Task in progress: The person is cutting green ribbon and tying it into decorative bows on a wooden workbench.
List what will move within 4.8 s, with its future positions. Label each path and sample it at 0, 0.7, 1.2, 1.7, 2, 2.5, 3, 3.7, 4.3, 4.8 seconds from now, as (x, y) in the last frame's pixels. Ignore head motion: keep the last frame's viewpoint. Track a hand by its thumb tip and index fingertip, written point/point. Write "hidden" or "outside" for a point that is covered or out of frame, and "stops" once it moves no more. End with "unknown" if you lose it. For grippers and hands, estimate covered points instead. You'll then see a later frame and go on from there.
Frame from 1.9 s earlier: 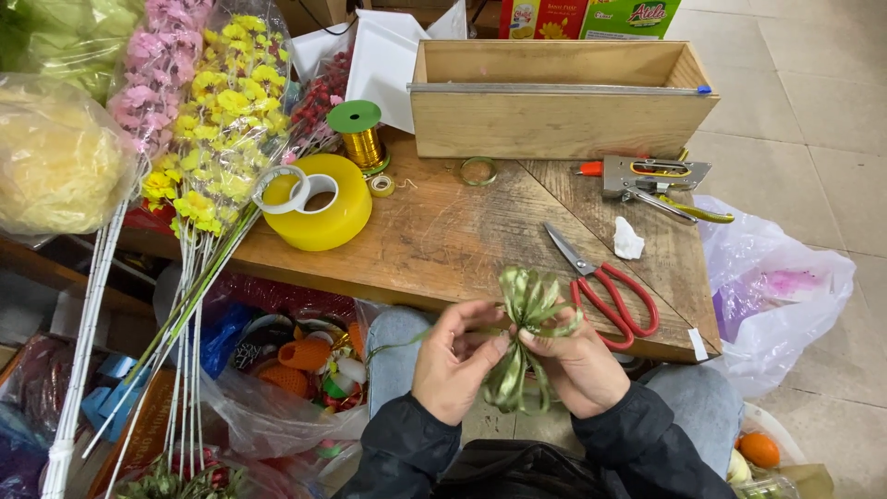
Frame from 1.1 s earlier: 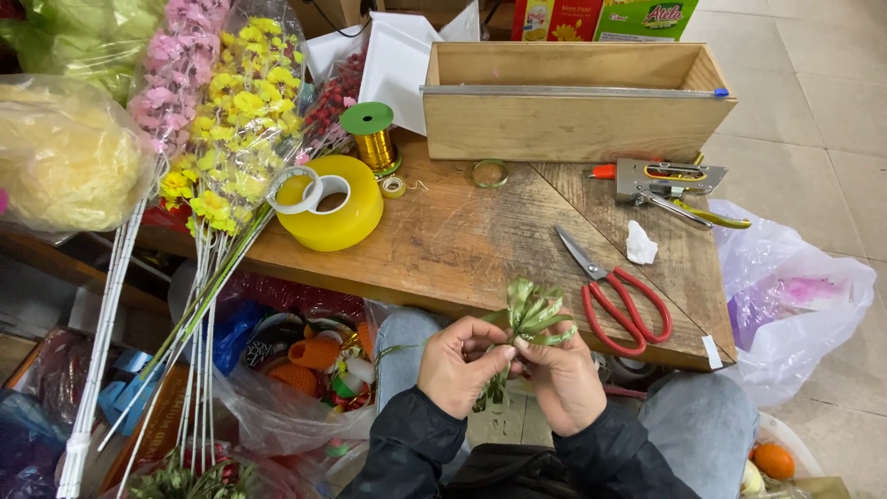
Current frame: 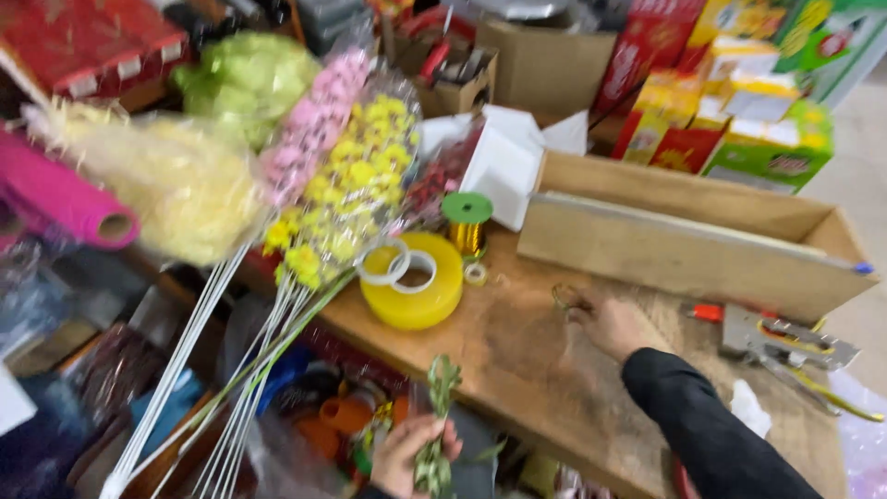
green ribbon bow: (438, 423) (495, 440) (504, 455) (532, 471) (547, 475) (560, 479) (556, 494) outside outside outside
short curled green ribbon tie: (567, 297) (548, 478) (572, 484) (486, 487) outside outside (550, 493) (525, 475) (522, 491) (523, 479)
left hand: (435, 425)/(440, 423) (494, 431)/(497, 431) (504, 454)/(497, 449) (527, 478)/(524, 469) (540, 493)/(537, 480) outside/(548, 490) (534, 476)/(533, 470) (540, 476)/(533, 477) (542, 498)/(527, 487) (531, 485)/(524, 486)
right hand: (572, 314)/(568, 300) (559, 488)/(559, 466) (595, 480)/(585, 474) (549, 487)/(544, 492) (555, 486)/(572, 497) (554, 494)/outside outside/(555, 498) outside/(572, 450) outside/(546, 477) outside

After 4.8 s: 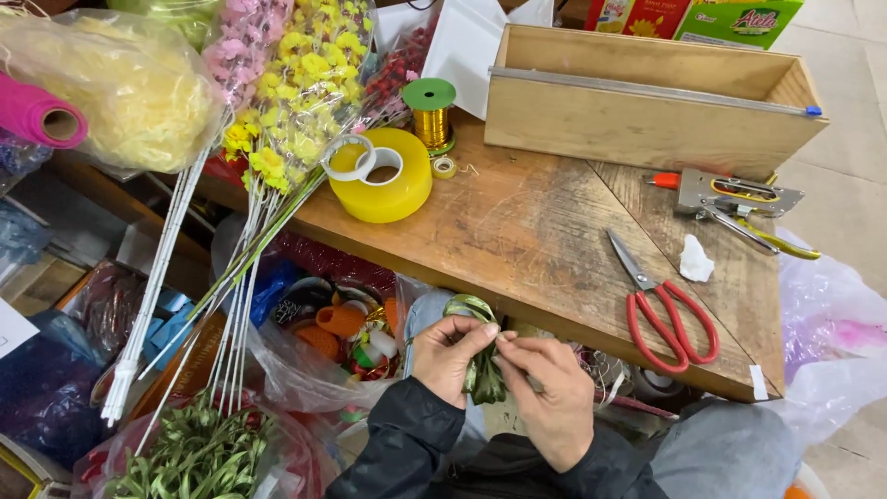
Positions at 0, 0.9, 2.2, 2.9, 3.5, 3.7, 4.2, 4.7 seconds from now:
green ribbon bow: (480, 349) (485, 446) (486, 429) (489, 425) hidden hidden hidden (622, 446)
short curled green ribbon tie: (478, 310) (507, 352) (521, 356) (519, 370) (557, 392) (572, 401) (645, 442) (558, 338)
left hand: (493, 328)/(488, 330) (512, 426)/(505, 416) (513, 403)/(500, 391) (517, 402)/(505, 391) outside/(561, 492) unknown
right hand: (500, 360)/(498, 344) (509, 367)/(507, 364) (536, 358)/(530, 331) (533, 373)/(522, 351) (748, 411)/(682, 454) (810, 391)/(777, 425) (655, 396)/(676, 369) (814, 465)/(757, 436)

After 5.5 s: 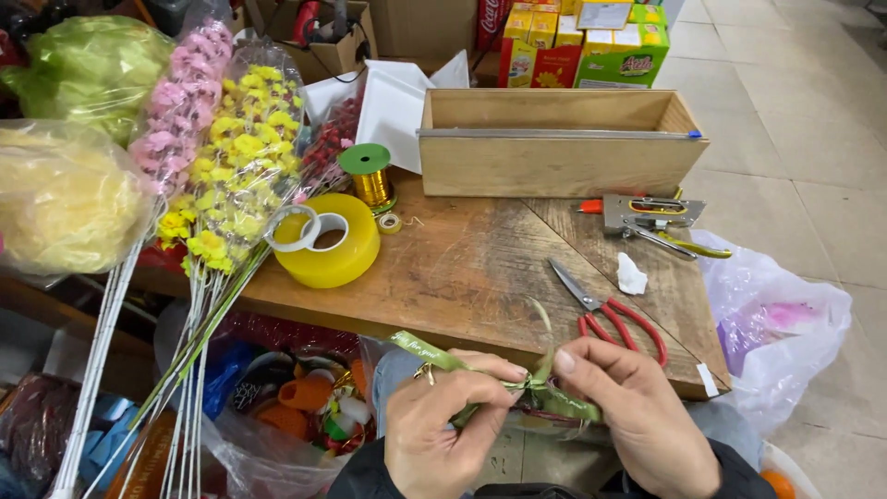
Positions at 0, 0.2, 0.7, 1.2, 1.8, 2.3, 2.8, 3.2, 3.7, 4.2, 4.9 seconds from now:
green ribbon bow: (538, 399) (537, 411) (541, 452) (557, 498) (568, 491) (539, 409) (542, 399) (533, 391) (538, 398) (559, 389) (613, 391)
short curled green ribbon tie: (527, 381) (526, 383) (577, 384) (604, 431) (567, 404) hidden hidden hidden hidden hidden hidden
long green ribbon: hidden hidden hidden (438, 427) (438, 427) (438, 427) (438, 427) (438, 427) (438, 427) (431, 417) (519, 407)
left hand: (511, 390)/(510, 400) (520, 395)/(512, 390) (505, 384)/(495, 365) (529, 448)/(515, 444) (543, 476)/(542, 465) (512, 428)/(508, 406) (498, 394)/(479, 358) (547, 411)/(529, 383) (528, 405)/(524, 402) (489, 398)/(493, 385) (506, 421)/(514, 406)
right hand: (558, 359)/(559, 383) (561, 360)/(557, 362) (586, 381)/(572, 398) (595, 446)/(592, 459) (561, 438)/(544, 412) (578, 391)/(574, 365) (540, 403)/(544, 409) (541, 392)/(540, 386) (582, 380)/(573, 346) (586, 373)/(592, 371) (620, 336)/(608, 324)

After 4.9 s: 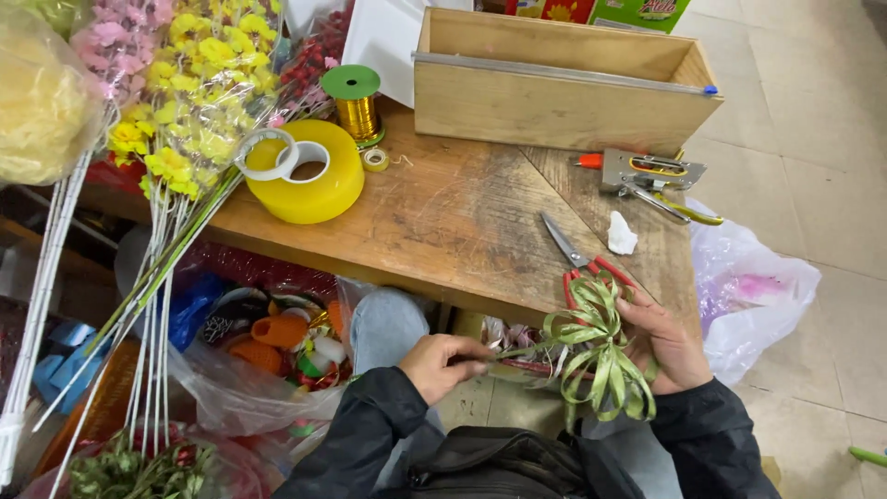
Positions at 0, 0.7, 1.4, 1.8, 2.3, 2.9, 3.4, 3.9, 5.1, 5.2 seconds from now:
green ribbon bow: (603, 344) (509, 235) (509, 235) (509, 235) (509, 235) (509, 235) (327, 375) outside outside outside
red-handled scissors: (588, 272) (587, 274) (557, 364) (529, 368) (529, 363) (568, 323) hidden hidden hidden hidden
long green ribbon: (506, 353) (465, 269) (486, 303) (472, 321) (470, 330) hidden hidden (385, 354) stops
left hand: (484, 367)/(493, 353) (470, 283)/(474, 274) (490, 293)/(495, 249) (482, 305)/(485, 258) (485, 309)/(486, 263) (476, 297)/(472, 266) (356, 393)/(345, 334) outside outside outside
right hand: (610, 291)/(599, 278) (590, 306)/(602, 282) (569, 383)/(541, 377) (541, 372)/(509, 374) (541, 363)/(506, 379) (563, 333)/(573, 316) (545, 307)/(543, 296) (472, 345)/(473, 329) (493, 368)/(488, 356) (493, 369)/(490, 358)

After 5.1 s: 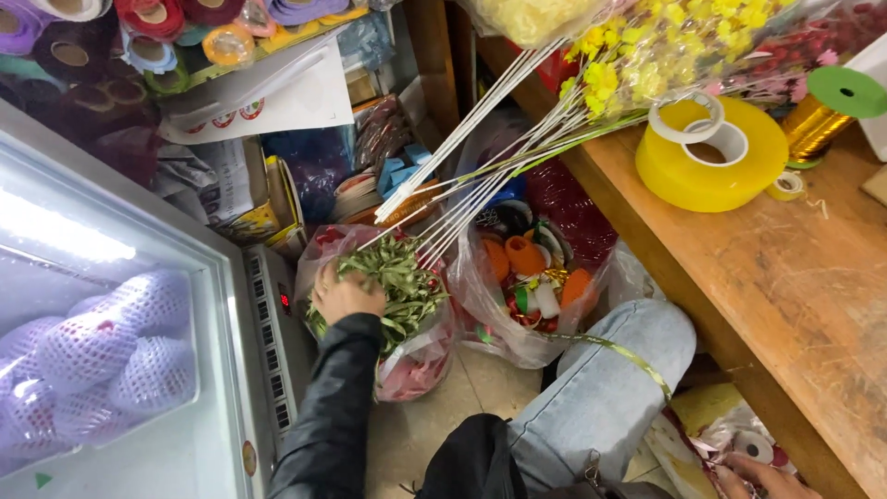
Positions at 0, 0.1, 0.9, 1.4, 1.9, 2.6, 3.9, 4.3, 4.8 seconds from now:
long green ribbon: (617, 349) (617, 349) (617, 349) (617, 349) (612, 361) outside outside outside outside
left hand: (374, 282)/(367, 286) (361, 267)/(356, 275) (400, 328)/(381, 291) (385, 317)/(358, 280) (566, 351)/(569, 339) unknown
right hand: (723, 468)/(726, 454) (719, 468)/(722, 455) (704, 472)/(711, 459) (708, 479)/(716, 470) outside/(720, 491) outside outside outside outside

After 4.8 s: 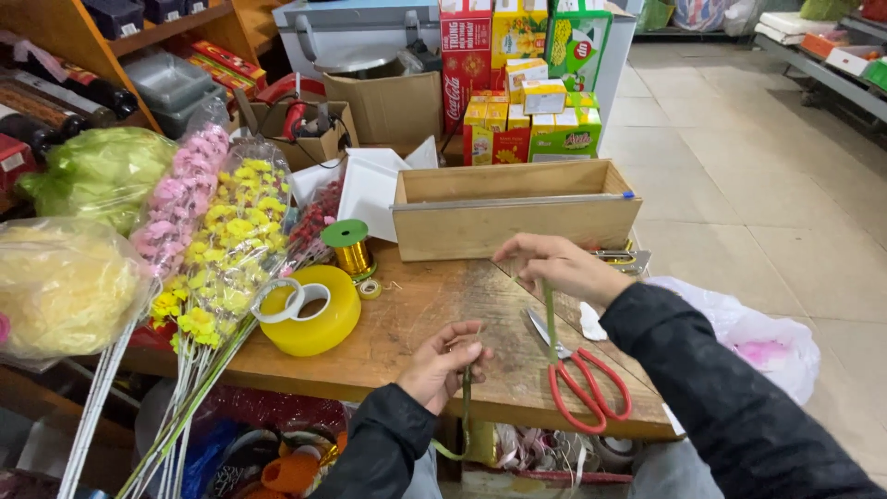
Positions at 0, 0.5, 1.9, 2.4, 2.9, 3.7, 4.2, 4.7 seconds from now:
red-handled scissors: (575, 371) (568, 370) (521, 422) (513, 415) (519, 382) (524, 263) (519, 449) (510, 433)
long green ribbon: (467, 381) (473, 384) (471, 395) (464, 400) (462, 388) (459, 373) (458, 389) (457, 390)
short green ribbon strip: (549, 312) (497, 313) stops
left hand: (480, 348)/(480, 328) (480, 401)/(474, 397) (466, 425)/(480, 408) (464, 416)/(467, 399) (469, 403)/(467, 383) (455, 387)/(459, 375) (462, 403)/(461, 390) (462, 401)/(462, 388)
right hand: (529, 271)/(496, 264) (582, 395)/(592, 367) (521, 404)/(499, 432) (518, 403)/(488, 426) (502, 385)/(501, 394) (510, 279)/(526, 275) (516, 430)/(507, 464) (502, 409)/(500, 449)

